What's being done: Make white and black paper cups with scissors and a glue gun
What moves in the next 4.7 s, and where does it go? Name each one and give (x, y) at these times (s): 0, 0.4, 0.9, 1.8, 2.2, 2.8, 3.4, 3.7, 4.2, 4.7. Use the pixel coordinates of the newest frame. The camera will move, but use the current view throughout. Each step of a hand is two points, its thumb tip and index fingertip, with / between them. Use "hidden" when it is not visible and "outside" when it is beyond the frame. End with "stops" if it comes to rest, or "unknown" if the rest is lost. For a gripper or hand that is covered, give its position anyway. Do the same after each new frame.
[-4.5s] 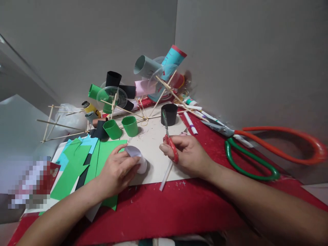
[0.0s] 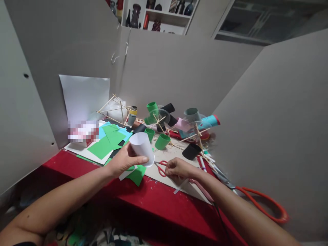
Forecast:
white paper cup: (142, 149) (150, 157) (172, 167) (148, 166) (146, 167) (160, 158) (176, 157) (177, 157) (199, 153) (184, 157)
pink glue gun: (194, 181) (194, 181) (194, 181) (194, 181) (194, 181) (195, 181) (214, 168) (221, 166) (227, 172) (221, 171)
left hand: (151, 160)/(146, 145) (160, 171)/(150, 148) (166, 172)/(167, 149) (153, 152)/(151, 160) (150, 151)/(151, 156) (168, 142)/(172, 151) (195, 158)/(189, 159) (196, 170)/(190, 163) (204, 148)/(202, 147) (180, 165)/(176, 164)
right hand: (162, 168)/(166, 172) (166, 171)/(154, 172) (175, 172)/(165, 179) (157, 159)/(154, 166) (164, 160)/(156, 160) (210, 180)/(207, 171) (225, 155)/(215, 157) (229, 151)/(221, 155) (231, 154)/(225, 157) (225, 155)/(218, 158)

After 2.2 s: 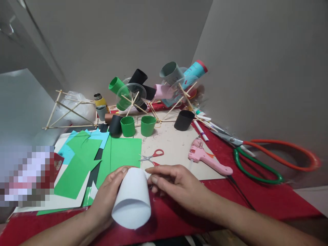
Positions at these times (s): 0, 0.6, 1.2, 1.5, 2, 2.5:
white paper cup: (132, 198) (147, 168) (167, 154) (168, 148) (194, 135) (177, 140)
pink glue gun: (206, 156) (205, 152) (241, 125) (245, 117) (254, 119) (245, 122)
left hand: (130, 167)/(134, 172) (150, 137)/(160, 146) (191, 142)/(183, 145) (196, 153)/(186, 146) (198, 124)/(194, 122) (175, 154)/(171, 154)
right hand: (152, 176)/(143, 175) (215, 157)/(206, 144) (231, 127)/(215, 132) (232, 117)/(221, 123) (236, 119)/(227, 124) (228, 123)/(219, 129)

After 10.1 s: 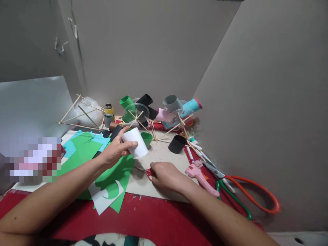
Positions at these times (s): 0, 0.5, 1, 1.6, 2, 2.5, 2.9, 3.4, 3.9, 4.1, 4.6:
white paper cup: (135, 143) (146, 153) (156, 158) (156, 159) (156, 159) (152, 156) (152, 156) (157, 147) (169, 159) (168, 158) (157, 160)
small red-handled scissors: (147, 172) (191, 168) (189, 153) (189, 152) (190, 153) (190, 153) (190, 153) (198, 159) (181, 172) (180, 170) (181, 169)
left hand: (138, 142)/(131, 125) (150, 160)/(143, 133) (156, 162)/(151, 134) (158, 162)/(162, 144) (159, 167)/(160, 137) (156, 164)/(151, 137) (156, 164)/(150, 139) (163, 159)/(152, 128) (159, 161)/(171, 143) (158, 164)/(170, 143) (139, 147)/(140, 145)
right hand: (152, 176)/(153, 175) (183, 175)/(179, 177) (182, 157)/(179, 160) (183, 157)/(179, 160) (184, 156)/(180, 160) (182, 158)/(181, 161) (183, 158)/(182, 161) (193, 157)/(182, 163) (173, 174)/(171, 172) (173, 170)/(172, 174) (172, 169)/(171, 176)

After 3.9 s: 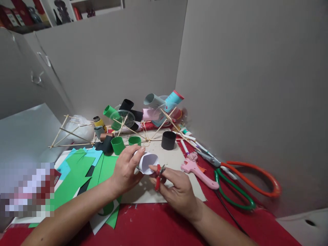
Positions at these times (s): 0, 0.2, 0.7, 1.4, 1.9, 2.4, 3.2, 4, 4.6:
white paper cup: (148, 164) (148, 163) (140, 166) (119, 197) (119, 208) (117, 203) (118, 205) (117, 207) (119, 211)
small red-handled scissors: (159, 176) (160, 172) (161, 171) (167, 193) (147, 191) (147, 196) (145, 199) stops
left hand: (145, 167)/(145, 148) (143, 170)/(145, 148) (122, 157)/(127, 153) (118, 170)/(133, 178) (120, 179)/(130, 186) (121, 179)/(126, 183) (124, 180)/(127, 187) (122, 182)/(126, 188) (126, 184)/(130, 189)
right hand: (152, 179)/(150, 178) (153, 175)/(154, 178) (153, 174)/(154, 181) (155, 198)/(168, 211) (145, 200)/(155, 204) (152, 204)/(158, 206) (151, 209)/(159, 212) (154, 207)/(163, 208) (155, 208)/(165, 209)

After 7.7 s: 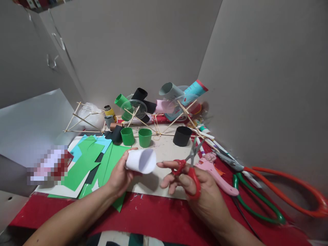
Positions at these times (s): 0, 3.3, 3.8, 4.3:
white paper cup: (141, 161) (120, 182) (123, 190) (121, 193)
small red-handled scissors: (188, 171) (150, 186) (149, 190) (150, 193)
left hand: (129, 151)/(137, 149) (126, 160)/(131, 164) (133, 165)/(135, 173) (134, 166)/(135, 177)
right hand: (173, 172)/(162, 166) (146, 194)/(160, 199) (149, 201)/(162, 203) (158, 203)/(166, 203)

